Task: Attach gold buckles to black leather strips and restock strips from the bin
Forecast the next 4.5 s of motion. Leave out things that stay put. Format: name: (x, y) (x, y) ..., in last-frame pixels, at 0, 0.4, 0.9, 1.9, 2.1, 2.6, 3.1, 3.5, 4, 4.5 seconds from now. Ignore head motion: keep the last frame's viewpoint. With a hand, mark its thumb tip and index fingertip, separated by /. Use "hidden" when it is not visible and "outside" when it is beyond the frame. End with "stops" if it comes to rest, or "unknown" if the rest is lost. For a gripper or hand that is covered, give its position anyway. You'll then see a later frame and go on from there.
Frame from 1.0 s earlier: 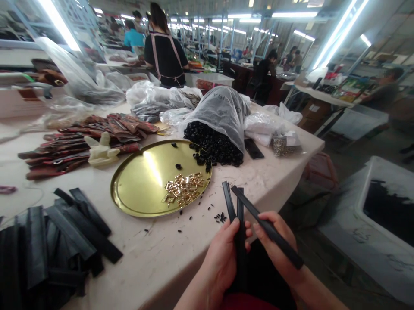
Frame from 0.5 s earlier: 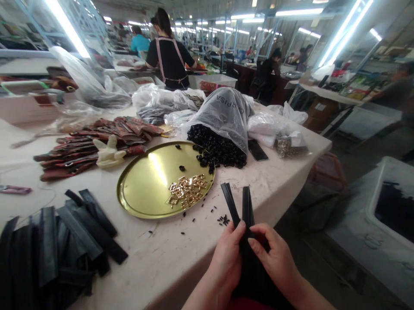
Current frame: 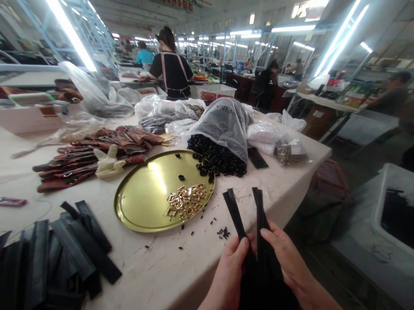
bunch of black leather strips: (251, 239) (249, 241) (255, 244) (267, 223) (266, 231) (261, 259) (258, 255) (254, 254) (261, 270) (268, 280)
left hand: (248, 238)/(253, 237) (256, 246)/(255, 239) (264, 250)/(262, 236) (256, 252)/(259, 228) (258, 244)/(251, 233) (259, 251)/(281, 272) (262, 257)/(274, 262) (259, 252)/(265, 254) (264, 269)/(275, 271) (270, 273)/(282, 279)
right hand: (261, 229)/(256, 220) (255, 232)/(248, 226) (261, 237)/(256, 231) (260, 214)/(256, 209) (260, 220)/(253, 214) (257, 242)/(245, 233) (251, 239)/(241, 232) (252, 234)/(248, 239) (256, 248)/(252, 247) (269, 251)/(263, 254)

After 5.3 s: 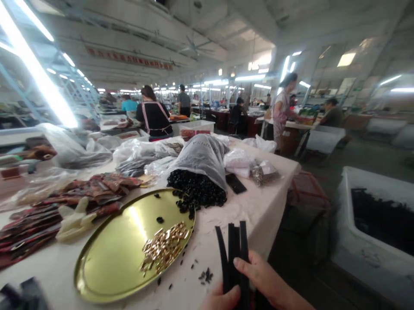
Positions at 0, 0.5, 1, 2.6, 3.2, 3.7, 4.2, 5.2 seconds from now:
bunch of black leather strips: (233, 267) (218, 251) (205, 237) stops
single black leather strip: hidden hidden (232, 267) outside (171, 283) (171, 298) outside outside

